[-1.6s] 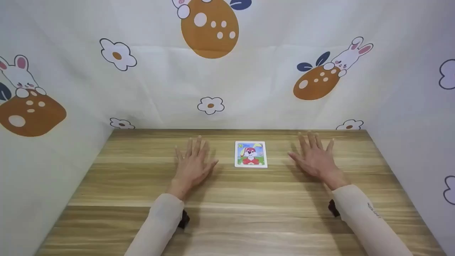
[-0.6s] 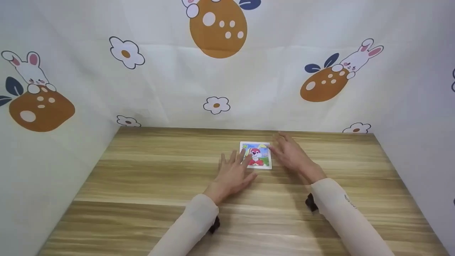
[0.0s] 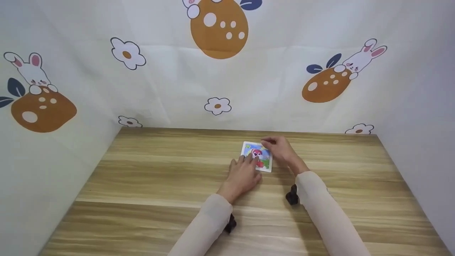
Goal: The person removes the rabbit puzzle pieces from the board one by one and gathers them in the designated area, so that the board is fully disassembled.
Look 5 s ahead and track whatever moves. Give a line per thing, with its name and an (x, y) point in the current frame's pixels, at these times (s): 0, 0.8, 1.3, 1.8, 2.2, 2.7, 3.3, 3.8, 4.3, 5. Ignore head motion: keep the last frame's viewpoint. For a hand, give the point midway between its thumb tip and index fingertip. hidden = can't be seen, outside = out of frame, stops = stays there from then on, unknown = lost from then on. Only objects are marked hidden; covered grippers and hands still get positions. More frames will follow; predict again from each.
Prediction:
blue and green corner puzzle piece: (248, 147) (248, 147) (248, 147) (248, 147) (248, 147) (248, 147) (246, 148) (247, 148) (248, 147) (276, 149)
right hand: (260, 143) (250, 149) (250, 149) (249, 148) (248, 149) (249, 150) (248, 148) (247, 147) (249, 144) (277, 146)

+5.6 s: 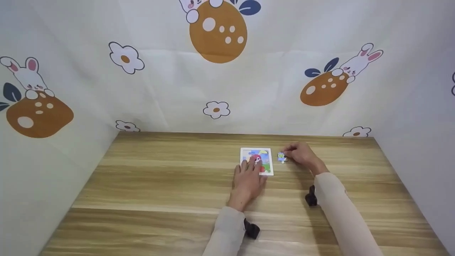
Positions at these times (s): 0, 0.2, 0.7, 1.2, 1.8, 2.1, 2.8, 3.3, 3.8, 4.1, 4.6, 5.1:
blue and red edge puzzle piece: (255, 153) (255, 153) (255, 153) (255, 153) (255, 153) (255, 153) (255, 153) (255, 153) (255, 152) (255, 152) (271, 149) (292, 154)
right hand: (281, 155) (281, 154) (280, 151) (266, 147) (252, 150) (249, 152) (254, 155) (254, 155) (254, 154) (254, 154) (271, 148) (291, 153)

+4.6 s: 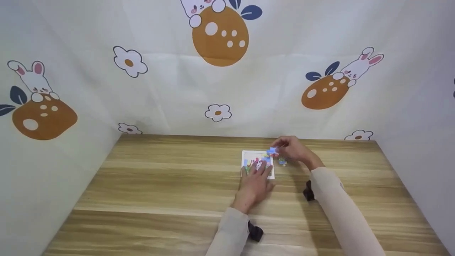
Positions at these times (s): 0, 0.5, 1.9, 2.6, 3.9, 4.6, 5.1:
blue and red edge puzzle piece: (272, 152) (293, 156) (292, 160) hidden hidden hidden (295, 160)
blue and yellow corner puzzle piece: (267, 157) (267, 157) (267, 157) (267, 157) (264, 157) (271, 153) (292, 151)
right hand: (272, 151) (292, 156) (291, 160) (266, 159) (263, 162) (272, 156) (291, 152)

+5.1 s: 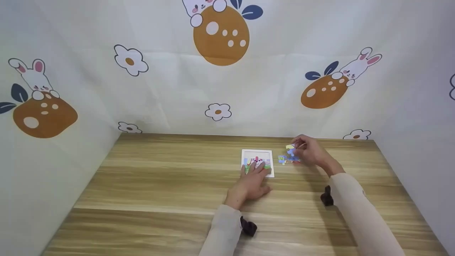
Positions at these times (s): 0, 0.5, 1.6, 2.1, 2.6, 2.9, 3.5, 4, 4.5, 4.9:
blue and yellow corner puzzle piece: (291, 150) (307, 154) (308, 160) stops
right hand: (290, 151) (305, 155) (307, 162) (303, 158) (274, 153) (257, 156) (251, 159) (249, 162) (248, 160) (253, 157)

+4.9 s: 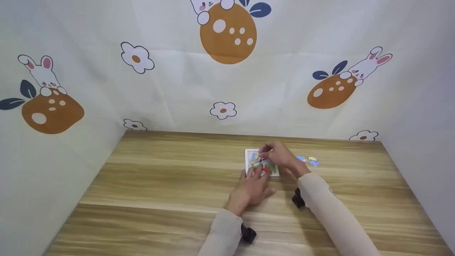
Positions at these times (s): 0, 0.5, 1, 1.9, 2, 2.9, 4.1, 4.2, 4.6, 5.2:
blue puzzle piece with yellow rabbit ear: (256, 156) (278, 155) (288, 170) (288, 170) (289, 169) hidden hidden hidden hidden hidden
right hand: (257, 157) (280, 156) (288, 168) (287, 171) (287, 171) (268, 162) (260, 160) (260, 160) (260, 160) (263, 158)

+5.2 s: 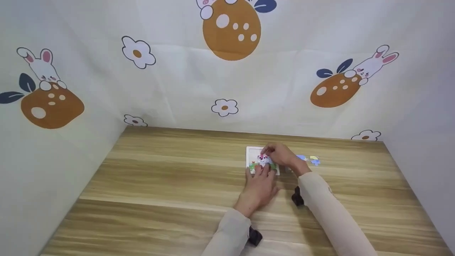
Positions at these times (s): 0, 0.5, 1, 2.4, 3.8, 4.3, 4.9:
rabbit face puzzle piece: (263, 159) (264, 158) (274, 158) (305, 169) (302, 167) (302, 168) hidden
right hand: (264, 156) (261, 156) (274, 153) (302, 166) (302, 169) (294, 160) (275, 160)

